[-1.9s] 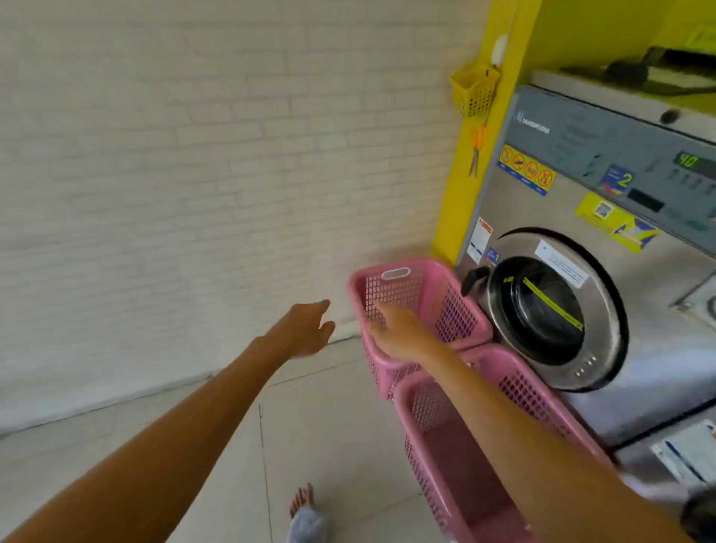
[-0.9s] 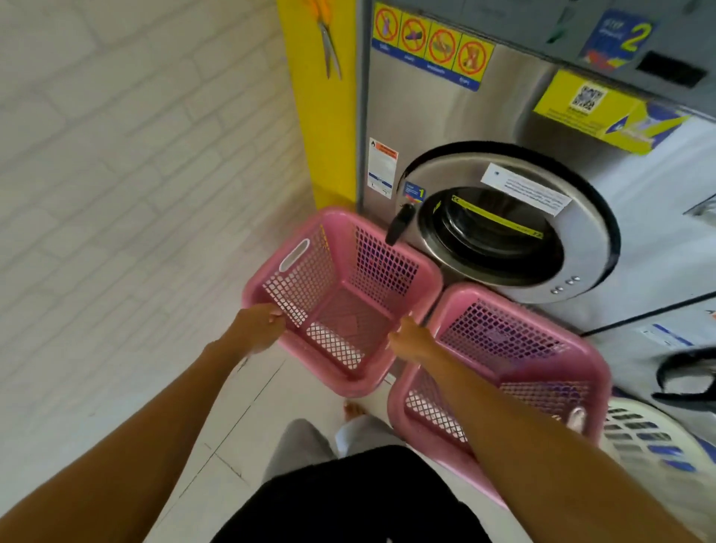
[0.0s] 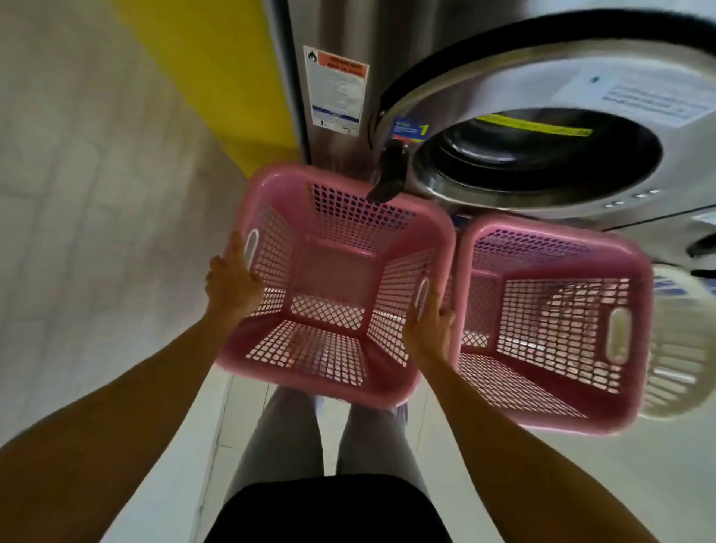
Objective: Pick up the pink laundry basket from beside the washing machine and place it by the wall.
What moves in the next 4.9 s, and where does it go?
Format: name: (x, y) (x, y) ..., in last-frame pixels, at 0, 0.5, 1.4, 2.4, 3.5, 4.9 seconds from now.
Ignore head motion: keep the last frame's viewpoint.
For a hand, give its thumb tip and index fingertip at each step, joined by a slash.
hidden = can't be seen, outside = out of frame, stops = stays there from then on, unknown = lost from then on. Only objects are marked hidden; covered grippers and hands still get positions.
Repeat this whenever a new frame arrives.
pink square laundry basket: (338, 287) (312, 327) outside outside outside outside
left hand: (253, 279)/(234, 229) (207, 329)/(189, 279) outside outside outside outside
right hand: (417, 303)/(442, 273) (421, 328)/(428, 278) (344, 474)/(302, 450) outside outside outside

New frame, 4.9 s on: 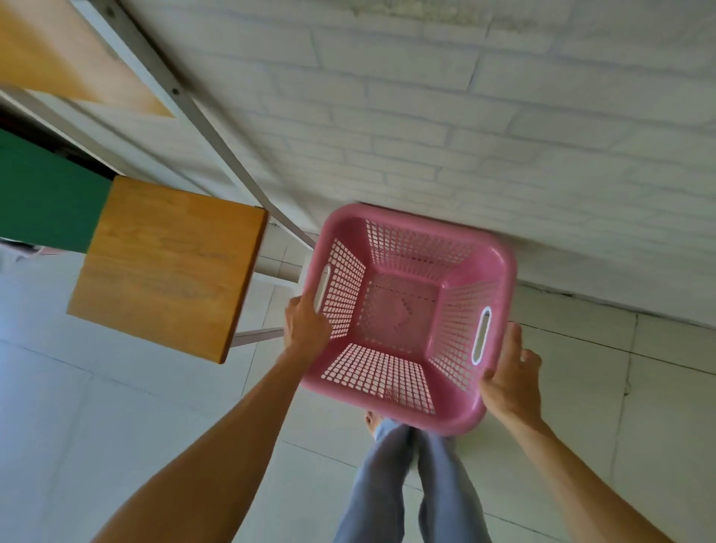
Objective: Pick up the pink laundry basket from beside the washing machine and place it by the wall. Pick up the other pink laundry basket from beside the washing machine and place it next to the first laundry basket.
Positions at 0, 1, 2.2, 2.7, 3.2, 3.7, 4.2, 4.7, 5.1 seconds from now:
pink square laundry basket: (403, 317) (361, 257) stops
left hand: (329, 301)/(319, 286) outside outside outside outside outside outside outside outside
right hand: (479, 362)/(515, 322) outside outside outside outside outside outside outside outside

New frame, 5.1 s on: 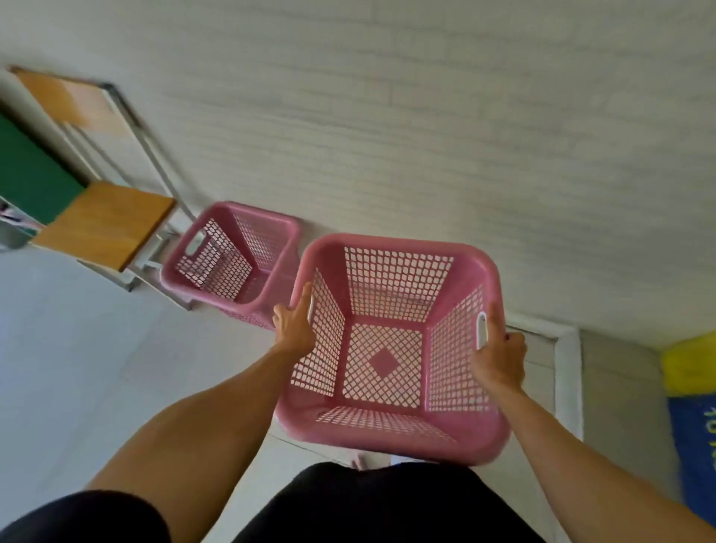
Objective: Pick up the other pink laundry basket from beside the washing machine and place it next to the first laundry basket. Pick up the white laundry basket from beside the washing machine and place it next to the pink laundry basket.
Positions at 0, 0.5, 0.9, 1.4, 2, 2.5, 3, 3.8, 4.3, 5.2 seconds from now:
pink square laundry basket: (389, 349) (351, 314) (350, 302) (347, 297) (343, 290) stops
left hand: (301, 328)/(306, 280) (274, 287)/(271, 254) (287, 272)/(290, 241) (288, 276)/(288, 250) (313, 274)/(316, 264) (362, 310)/(372, 301) (482, 473)/(511, 467) outside outside outside
right hand: (475, 337)/(493, 300) (411, 286)/(419, 259) (408, 281)/(411, 262) (391, 299)/(399, 273) (379, 297)/(398, 279) (411, 335)/(444, 319) outside outside outside outside

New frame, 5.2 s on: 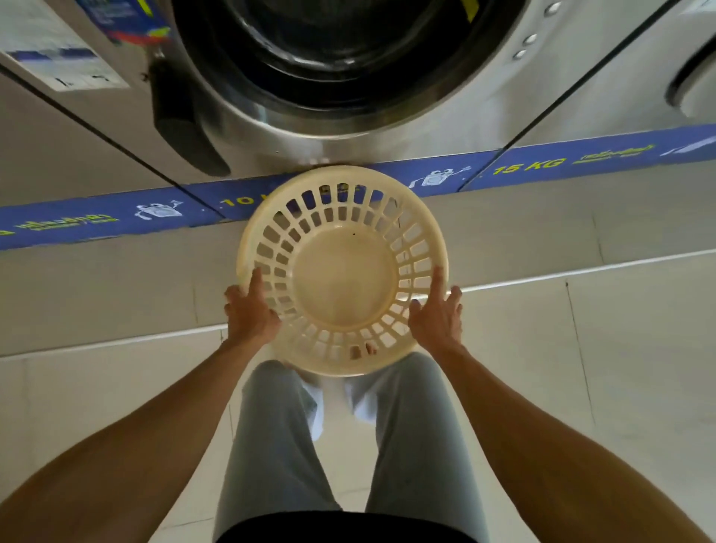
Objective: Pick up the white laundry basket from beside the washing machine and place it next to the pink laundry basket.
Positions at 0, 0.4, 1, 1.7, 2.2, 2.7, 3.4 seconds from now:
white round laundry basket: (342, 271) (342, 283) (299, 314) (117, 506) outside outside (41, 513)
left hand: (276, 311)/(257, 271) (265, 314)/(239, 260) (130, 498)/(39, 441) outside outside outside outside
right hand: (414, 298)/(440, 266) (424, 298)/(442, 259) (401, 339)/(401, 268) outside outside outside outside

